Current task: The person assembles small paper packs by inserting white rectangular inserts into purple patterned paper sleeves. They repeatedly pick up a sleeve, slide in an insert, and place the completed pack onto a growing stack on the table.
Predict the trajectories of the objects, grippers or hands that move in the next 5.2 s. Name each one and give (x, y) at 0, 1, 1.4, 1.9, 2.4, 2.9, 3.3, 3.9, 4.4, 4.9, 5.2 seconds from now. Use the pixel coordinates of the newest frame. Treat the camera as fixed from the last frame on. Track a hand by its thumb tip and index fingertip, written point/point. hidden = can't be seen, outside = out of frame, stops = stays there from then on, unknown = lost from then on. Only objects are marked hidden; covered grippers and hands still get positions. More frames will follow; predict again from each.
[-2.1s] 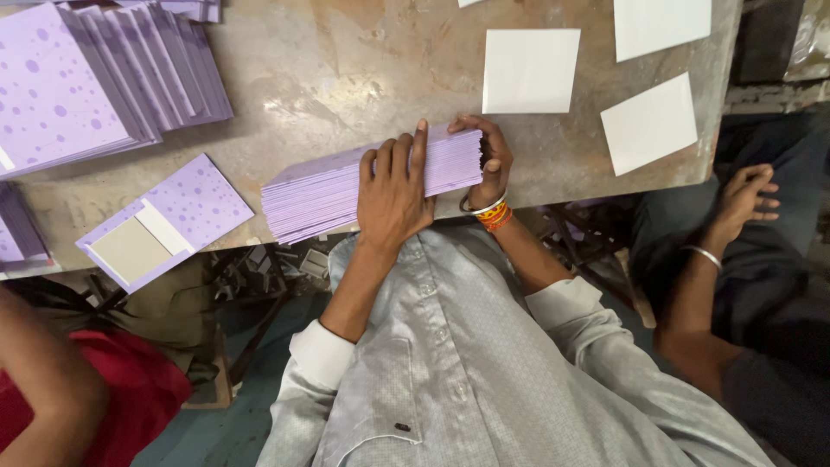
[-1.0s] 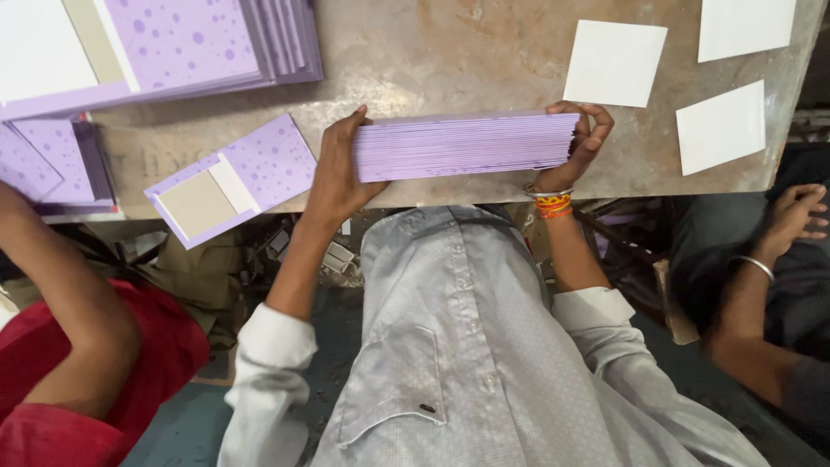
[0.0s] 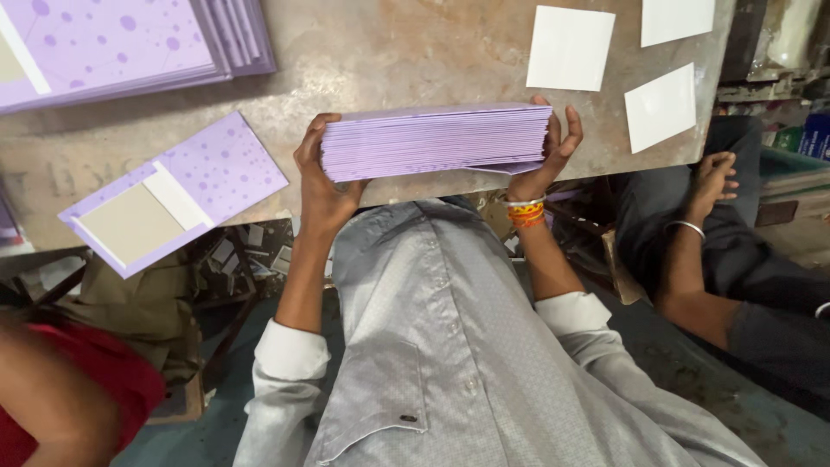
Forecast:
thick stack of purple sleeves: (434, 141) (446, 136) (440, 135) (444, 130) (450, 126) (446, 130) (452, 125) (455, 116) (445, 129) (452, 149) (466, 162)
small bunch of purple sleeves: hidden (483, 168) (495, 162) (502, 156) (480, 163) (511, 146) (511, 147) (468, 155) (633, 207) (503, 200) (499, 201)
left hand: (380, 169)/(323, 125) (393, 185)/(387, 112) (480, 159)/(503, 86) (469, 156)/(503, 81) (466, 156)/(501, 81) (467, 154)/(496, 80) (469, 151)/(501, 79) (482, 175)/(504, 74) (416, 170)/(459, 92) (413, 179)/(450, 115) (433, 194)/(448, 135)
right hand: (572, 146)/(569, 109) (507, 174)/(547, 155) (508, 175)/(549, 156) (506, 167)/(564, 145) (502, 181)/(544, 165) (509, 174)/(556, 151) (509, 181)/(556, 159) (521, 175)/(567, 151) (675, 233)/(713, 203) (395, 233)/(364, 203) (386, 237)/(349, 206)

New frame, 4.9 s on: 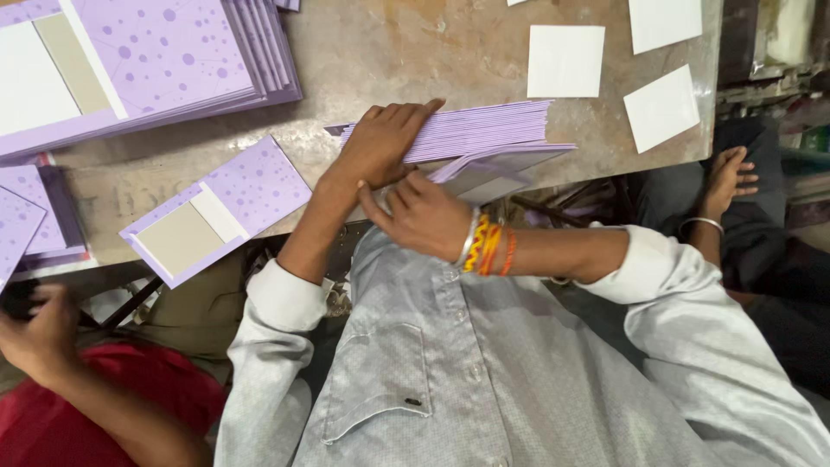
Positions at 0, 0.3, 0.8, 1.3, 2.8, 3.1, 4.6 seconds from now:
thick stack of purple sleeves: (445, 131) (459, 142) (448, 127) (423, 121) (424, 69) (427, 68) (423, 49)
small bunch of purple sleeves: (493, 169) (493, 176) (471, 209) (477, 209) hidden outside outside
left hand: (412, 164)/(440, 97) (429, 174)/(440, 118) (417, 178)/(450, 123) (377, 197)/(414, 154) (367, 139)/(397, 64) (377, 139)/(397, 64) (365, 102)/(404, 24)
right hand: (393, 209)/(360, 179) (385, 215)/(348, 184) (400, 240)/(385, 220) (415, 225)/(397, 210) unknown

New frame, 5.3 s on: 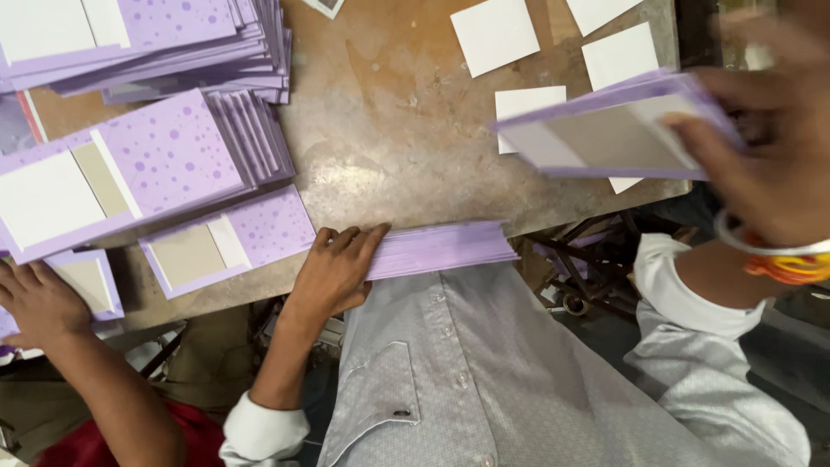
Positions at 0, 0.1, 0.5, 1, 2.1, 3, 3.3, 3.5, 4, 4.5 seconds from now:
thick stack of purple sleeves: (425, 250) (424, 250) (426, 261) (419, 260) (427, 239) (429, 238) (427, 226) (428, 207) stops
small bunch of purple sleeves: (610, 130) (515, 168) (338, 252) (388, 234) hidden hidden hidden hidden hidden hidden
left hand: (356, 275)/(381, 223) (368, 279)/(385, 231) (382, 275)/(401, 245) (387, 267)/(401, 231) (322, 255)/(335, 204) (320, 254)/(341, 225) (306, 235)/(333, 208) (356, 239)/(331, 191) (381, 241)/(335, 214) (380, 237)/(331, 225)
right hand: (679, 128)/(716, 69) (521, 148)/(496, 105) (320, 229)/(285, 208) (327, 245)/(319, 222) (543, 225)/(509, 193) (491, 268)/(517, 202) (482, 245)/(516, 191) (481, 224)/(521, 171) (480, 222)/(515, 175) (478, 233)/(515, 180)

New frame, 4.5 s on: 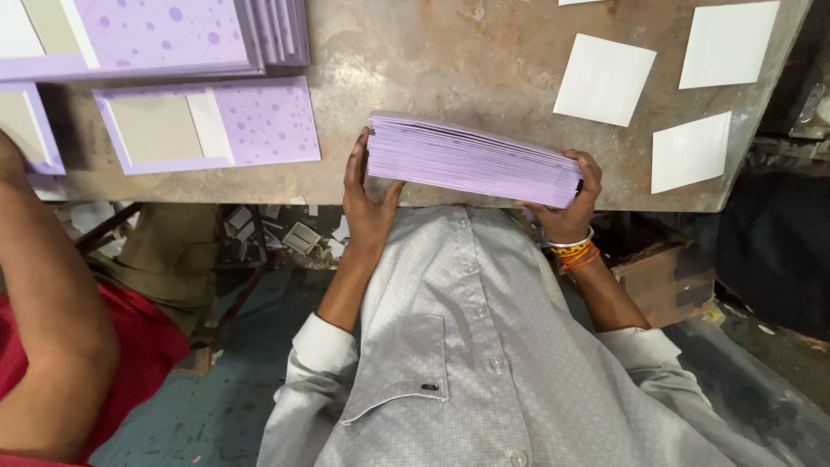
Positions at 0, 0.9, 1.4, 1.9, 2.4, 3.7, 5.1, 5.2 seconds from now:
left hand: (410, 175)/(365, 144) (396, 182)/(370, 169) (409, 172)/(357, 127) (405, 161)/(355, 134) (409, 161)/(356, 128) (415, 157)/(360, 112) (411, 161)/(363, 121) (415, 163)/(369, 112)

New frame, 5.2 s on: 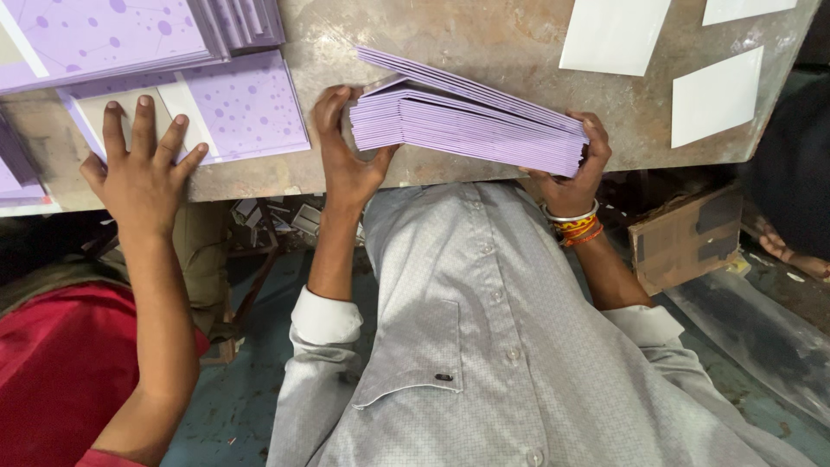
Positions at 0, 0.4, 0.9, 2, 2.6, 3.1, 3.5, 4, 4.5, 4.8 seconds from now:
thick stack of purple sleeves: (467, 119) (466, 118) (471, 111) (483, 119) (421, 48) (411, 29) outside (322, 108) stops
left hand: (404, 140)/(345, 89) (408, 139)/(335, 74) (414, 140)/(337, 35) (411, 139)/(345, 41) outside outside outside outside unknown
right hand: (519, 168)/(587, 122) (518, 168)/(587, 122) (521, 169)/(589, 121) (515, 168)/(593, 104) outside outside outside outside outside outside

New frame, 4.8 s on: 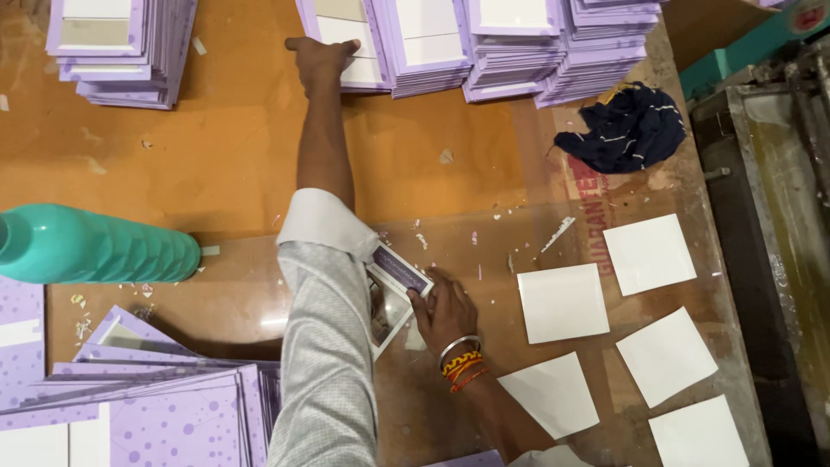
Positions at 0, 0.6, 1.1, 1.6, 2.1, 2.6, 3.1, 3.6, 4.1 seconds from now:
thin stack of purple sleeves: (342, 29) (395, 235) (445, 411) (422, 389) (427, 379) (437, 369) (442, 309) (420, 286) (429, 276)
left hand: (354, 48)/(293, 43) (309, 266)/(311, 193) outside/(324, 442) (361, 441)/(326, 392) (372, 419)/(335, 377) (365, 394)/(329, 365) (352, 350)/(293, 319) (353, 309)/(305, 285) (376, 238)/(342, 199)
right hand: (411, 292)/(429, 270) (465, 287)/(479, 266) (536, 375)/(561, 334) (471, 428)/(502, 366) (499, 385)/(492, 360) (466, 430)/(491, 386) (496, 314)/(532, 283) (468, 280)/(496, 258) (510, 312)/(518, 300)

